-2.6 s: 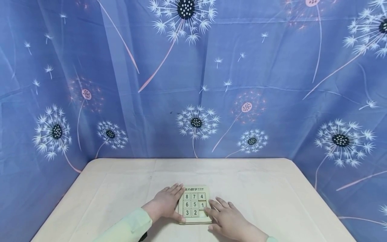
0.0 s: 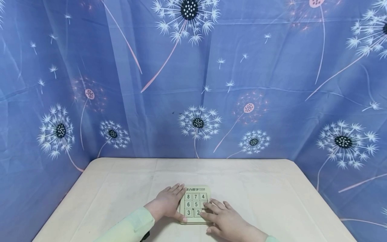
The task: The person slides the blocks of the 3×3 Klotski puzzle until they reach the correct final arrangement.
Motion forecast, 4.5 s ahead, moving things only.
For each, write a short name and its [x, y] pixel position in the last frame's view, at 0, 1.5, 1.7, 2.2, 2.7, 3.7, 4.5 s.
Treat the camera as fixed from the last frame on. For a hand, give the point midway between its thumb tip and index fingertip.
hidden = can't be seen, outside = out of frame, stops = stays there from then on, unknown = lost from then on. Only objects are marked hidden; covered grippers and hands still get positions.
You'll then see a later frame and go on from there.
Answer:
right hand: [204, 223] [209, 221] [210, 220] [210, 221] [211, 219] [197, 219] [194, 223]

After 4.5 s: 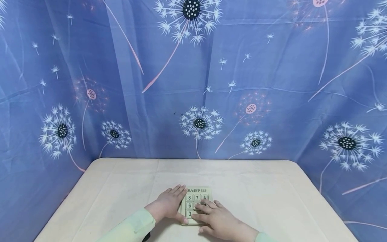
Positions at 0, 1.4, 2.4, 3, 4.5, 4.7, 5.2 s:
number 3 puzzle tile: [190, 214] [196, 214] stops
right hand: [195, 224] [202, 224] [203, 224] [203, 224] [194, 215] [194, 217] [195, 220]

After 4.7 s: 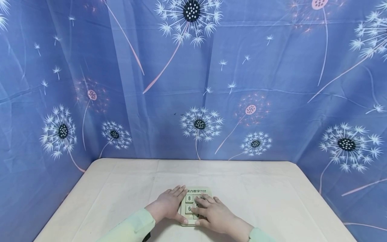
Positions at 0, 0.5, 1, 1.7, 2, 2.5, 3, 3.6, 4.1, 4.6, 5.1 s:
right hand: [194, 217] [194, 220] [195, 223] [194, 224] [195, 224] [195, 224] [198, 209] [194, 205] [194, 207] [195, 210] [195, 214]

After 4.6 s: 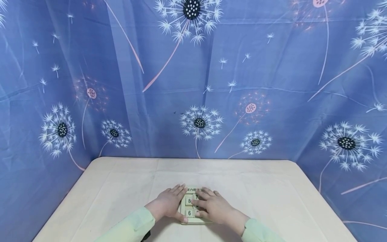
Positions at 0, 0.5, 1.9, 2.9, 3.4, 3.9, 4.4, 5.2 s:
right hand: [195, 208] [194, 212] [195, 215] [203, 206] [202, 206] [201, 206] [199, 206] [195, 206]

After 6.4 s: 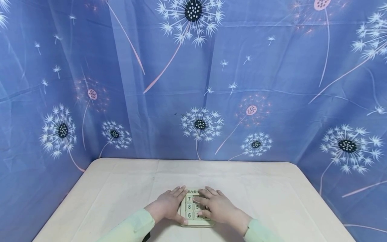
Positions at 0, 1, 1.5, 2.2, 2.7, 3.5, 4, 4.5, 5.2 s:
number 4 puzzle tile: hidden [204, 199] [203, 199] [199, 199] stops
right hand: [198, 206] [210, 206] [209, 206] [206, 206] [204, 207] [202, 206] [203, 206] [208, 209] [210, 216]

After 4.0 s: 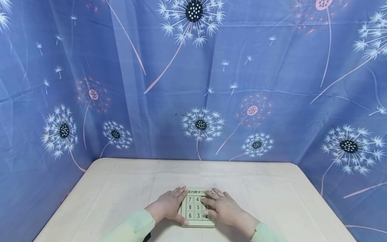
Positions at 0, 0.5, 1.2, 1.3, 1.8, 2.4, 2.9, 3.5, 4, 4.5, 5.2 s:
number 1 puzzle tile: [206, 207] [206, 207] [205, 207] [205, 207] [205, 205] [205, 202] [205, 201] stops
right hand: [204, 206] [209, 209] [210, 217] [210, 217] [210, 216] [209, 212] [210, 211] unknown

